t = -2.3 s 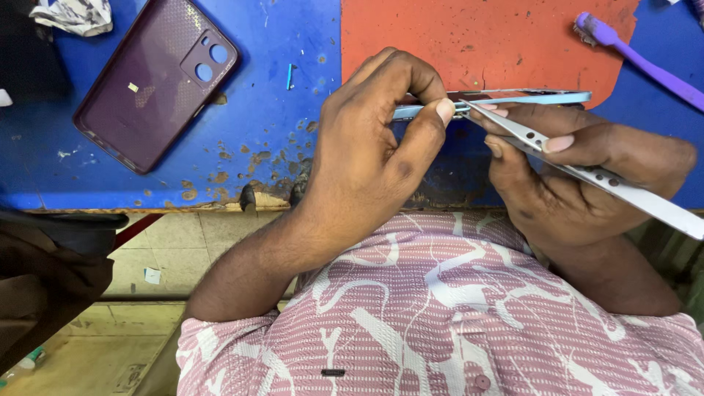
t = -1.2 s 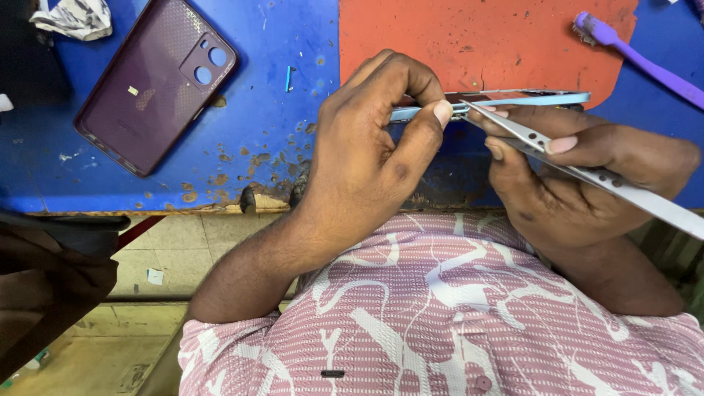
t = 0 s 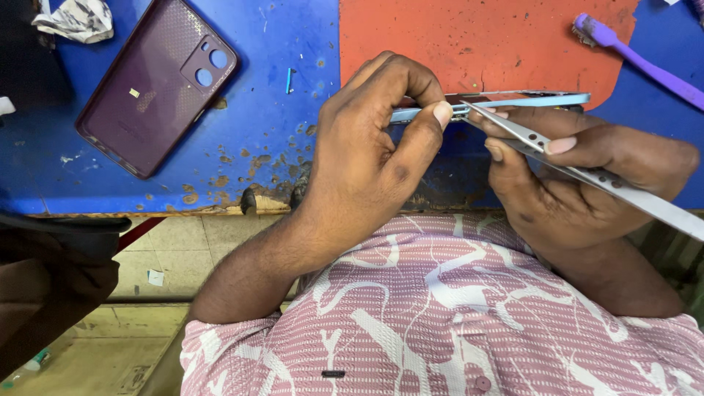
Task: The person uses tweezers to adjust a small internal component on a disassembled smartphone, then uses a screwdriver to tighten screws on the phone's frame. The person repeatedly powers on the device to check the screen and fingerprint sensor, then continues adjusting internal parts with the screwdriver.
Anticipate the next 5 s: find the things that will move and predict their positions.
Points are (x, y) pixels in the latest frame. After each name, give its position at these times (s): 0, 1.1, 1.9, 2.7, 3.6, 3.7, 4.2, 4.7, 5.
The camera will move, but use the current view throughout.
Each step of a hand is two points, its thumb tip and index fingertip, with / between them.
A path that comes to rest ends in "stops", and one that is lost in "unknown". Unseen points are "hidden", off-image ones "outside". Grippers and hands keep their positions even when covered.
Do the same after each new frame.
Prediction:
metal tweezers: (591, 175) (594, 173) (583, 177) (599, 151) (586, 182) (585, 186) (580, 191) (586, 184) (587, 181)
right hand: (528, 142)/(514, 130) (523, 142)/(505, 107) (507, 153)/(522, 136) (525, 122)/(549, 96) (490, 142)/(535, 136) (489, 144)/(531, 138) (484, 147)/(527, 144) (485, 150)/(522, 146) (482, 145)/(521, 136)

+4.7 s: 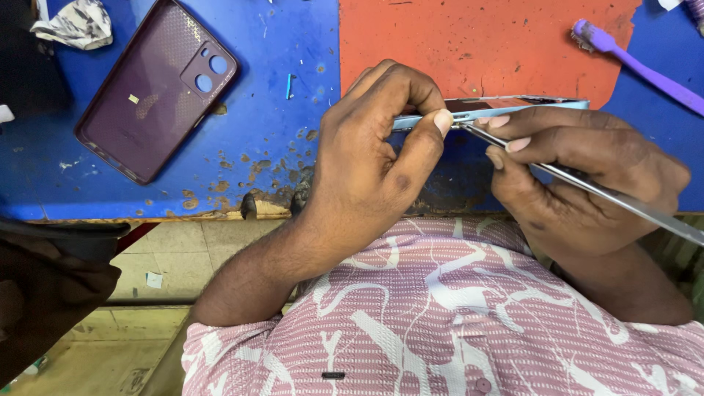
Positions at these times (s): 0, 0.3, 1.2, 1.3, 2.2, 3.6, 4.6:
right hand: (486, 151)/(524, 147) (483, 147)/(523, 138) (488, 143)/(530, 133) (485, 144)/(527, 134) (493, 140)/(527, 139) (491, 140)/(533, 132) (497, 144)/(537, 131)

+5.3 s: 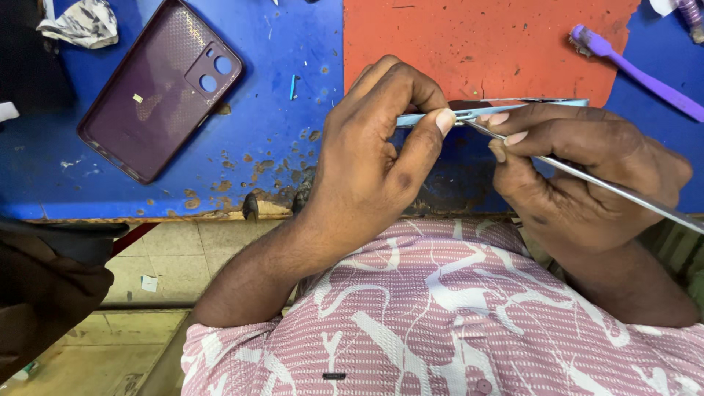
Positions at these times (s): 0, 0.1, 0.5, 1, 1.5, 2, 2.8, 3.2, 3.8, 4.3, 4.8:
light blue smartphone: (482, 111) (481, 110) (482, 111) (482, 111) (483, 111) (483, 112) (483, 112) (482, 112) (475, 113) (461, 127) (449, 139)
metal tweezers: (588, 179) (588, 175) (589, 173) (587, 179) (590, 174) (590, 180) (590, 177) (589, 175) (653, 126) (641, 63) (565, 87)
left hand: (442, 117)/(425, 125) (441, 116)/(425, 125) (441, 116)/(424, 124) (442, 116)/(426, 124) (442, 115)/(424, 123) (443, 116)/(426, 125) (443, 118)/(426, 126) (441, 118)/(424, 126) (436, 116)/(420, 124) (434, 153)/(423, 140) (419, 164)/(412, 152)
right hand: (489, 146)/(526, 132) (493, 143)/(527, 130) (499, 136)/(537, 127) (488, 142)/(529, 132) (497, 135)/(537, 130) (495, 138)/(528, 132) (489, 139)/(528, 131) (495, 142)/(528, 130) (562, 105)/(604, 96) (571, 70)/(604, 61) (510, 89)/(524, 75)

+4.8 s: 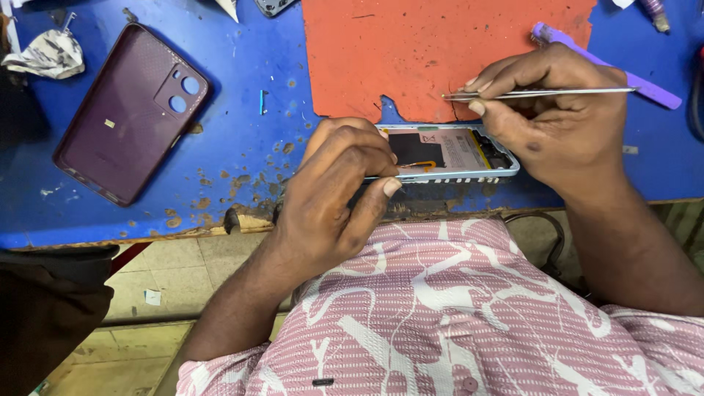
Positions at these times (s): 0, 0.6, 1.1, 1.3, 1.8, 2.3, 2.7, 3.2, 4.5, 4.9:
light blue smartphone: (424, 154) (423, 153) (423, 151) (423, 151) (425, 151) (425, 151) (436, 147) (455, 118) stops
metal tweezers: (539, 93) (540, 90) (556, 72) (566, 70) (554, 87) (556, 81) (619, 71) (534, 211) (549, 202) (521, 210)
left hand: (396, 180)/(388, 169) (397, 178)/(388, 167) (398, 175)/(388, 168) (398, 175)/(388, 168) (398, 174)/(389, 164) (402, 172)/(390, 165) (399, 152)/(382, 159) (421, 122)/(405, 128) (424, 118)/(410, 127) (425, 117)/(417, 120)
right hand: (486, 97)/(498, 84) (484, 92)/(498, 84) (490, 84)/(513, 72) (495, 77)/(522, 62) (498, 92)/(510, 81) (493, 84)/(514, 72) (572, 70)/(605, 61) (464, 177)/(498, 174) (476, 164)/(516, 159) (459, 163)/(490, 165)

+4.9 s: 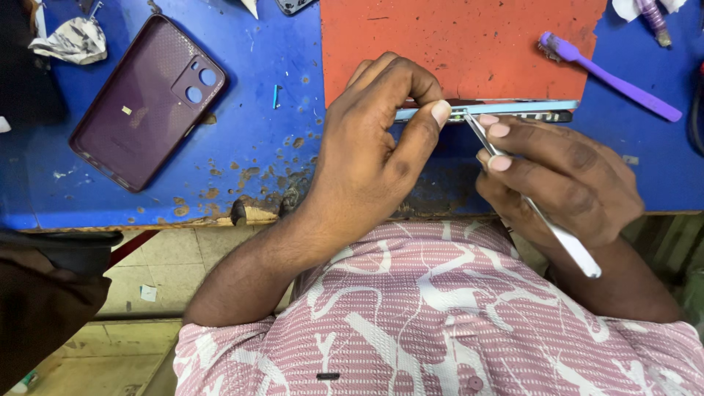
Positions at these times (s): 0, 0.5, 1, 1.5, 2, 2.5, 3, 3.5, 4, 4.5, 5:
light blue smartphone: (471, 110) (478, 106) (476, 106) (476, 108) (473, 109) (476, 102) (480, 99) (439, 102) (441, 108) (441, 113) (442, 119)
metal tweezers: (531, 200) (514, 195) (505, 187) (606, 243) (543, 168) (618, 151) (557, 149) (579, 153) (568, 153) (576, 150) (589, 153)
left hand: (442, 107)/(434, 110) (450, 113)/(436, 110) (454, 125)/(447, 111) (455, 125)/(450, 107) (453, 125)/(446, 107) (451, 118)/(439, 108) (459, 114)/(448, 98) (467, 110)/(454, 65) (470, 116)/(462, 84) (477, 120)/(473, 77) (481, 126)/(472, 84)
right hand: (471, 155)/(503, 155) (478, 148)/(478, 156) (479, 155)/(475, 159) (518, 148)/(513, 147) (490, 121)/(506, 110) (542, 119)/(565, 92) (510, 131)/(539, 101) (488, 139)/(514, 97) (487, 126)/(501, 106) (493, 125)/(511, 110) (497, 131)/(511, 115)

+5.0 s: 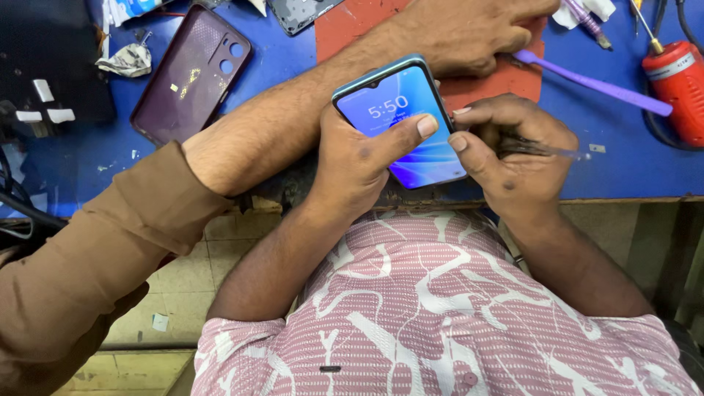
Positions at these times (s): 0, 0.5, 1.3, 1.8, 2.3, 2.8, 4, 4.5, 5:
light blue smartphone: (404, 123) (412, 124) (413, 126) (385, 125) (403, 144) (432, 141) (459, 116) (464, 109) (439, 125)
metal tweezers: (528, 146) (531, 156) (529, 160) (509, 100) (509, 142) stops
left hand: (430, 124)/(423, 91) (435, 126)/(425, 106) (441, 126)/(433, 111) (406, 123)/(390, 82) (430, 150)/(413, 87) (377, 98)/(409, 56) (430, 180)/(386, 60) (437, 185)/(394, 68) (392, 114)/(361, 44)
right hand: (455, 134)/(466, 120) (459, 135)/(471, 121) (464, 140)/(473, 127) (489, 99)/(500, 85) (475, 150)/(387, 136) (488, 126)/(391, 123) (514, 113)/(429, 107) (535, 104)/(426, 91) (512, 119)/(411, 115)

